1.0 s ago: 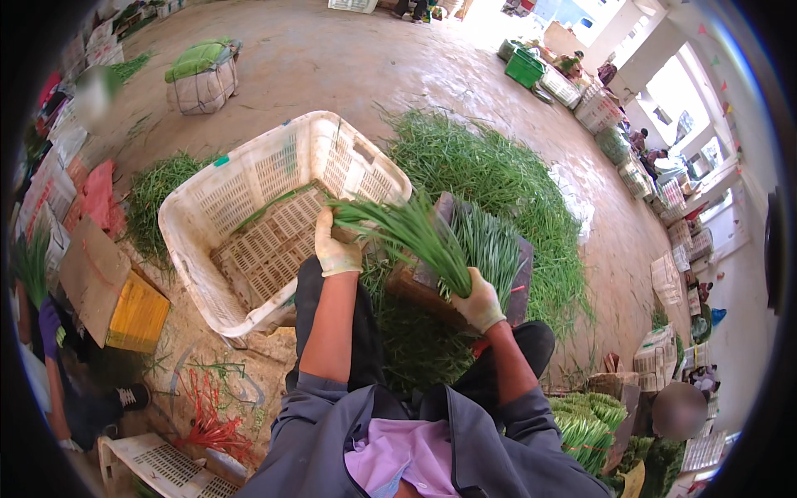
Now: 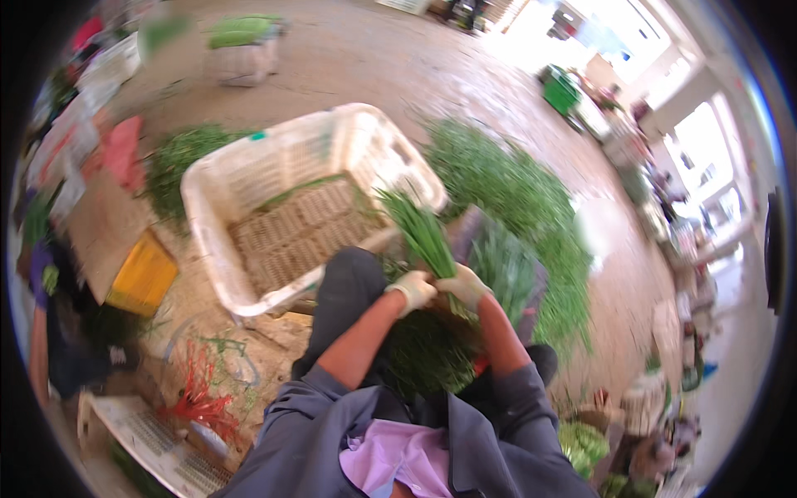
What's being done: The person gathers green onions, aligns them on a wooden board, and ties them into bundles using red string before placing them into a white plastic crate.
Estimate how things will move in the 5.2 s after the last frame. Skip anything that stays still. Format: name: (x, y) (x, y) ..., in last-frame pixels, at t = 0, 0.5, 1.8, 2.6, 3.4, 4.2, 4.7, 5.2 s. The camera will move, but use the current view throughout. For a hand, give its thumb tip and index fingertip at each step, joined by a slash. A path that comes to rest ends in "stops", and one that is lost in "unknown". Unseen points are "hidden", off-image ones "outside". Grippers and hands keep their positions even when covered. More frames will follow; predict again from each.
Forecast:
bunch of green onions: (425, 238) (414, 239) (412, 230) (395, 236) (384, 236) (390, 233) (389, 240) (376, 236)
left hand: (432, 292)/(436, 288) (450, 275)/(439, 279) (432, 276)/(439, 253) (419, 258)/(422, 238) (407, 248)/(405, 232) (422, 241)/(420, 236) (413, 242)/(415, 240) (406, 241)/(411, 239)
right hand: (434, 285)/(430, 275) (428, 294)/(437, 279) (437, 264)/(440, 255) (514, 281)/(511, 275) (449, 330)/(449, 321) (449, 310)/(453, 306) (444, 315)/(445, 313) (549, 314)/(541, 320)

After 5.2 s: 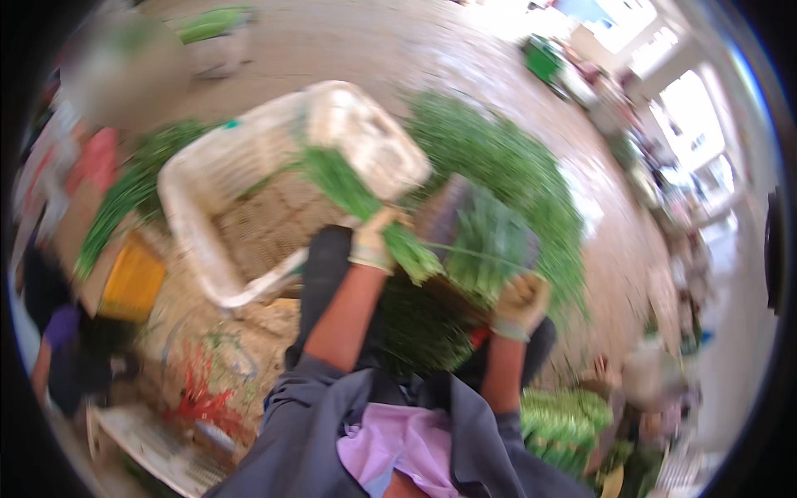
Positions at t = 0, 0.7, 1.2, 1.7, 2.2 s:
left hand: (399, 213)/(404, 211) (389, 206)/(404, 202) (381, 209)/(399, 204) stops
right hand: (548, 283)/(540, 290) (444, 335)/(444, 326) (425, 267)/(434, 262) (482, 284)/(478, 283) (469, 328)/(467, 321)

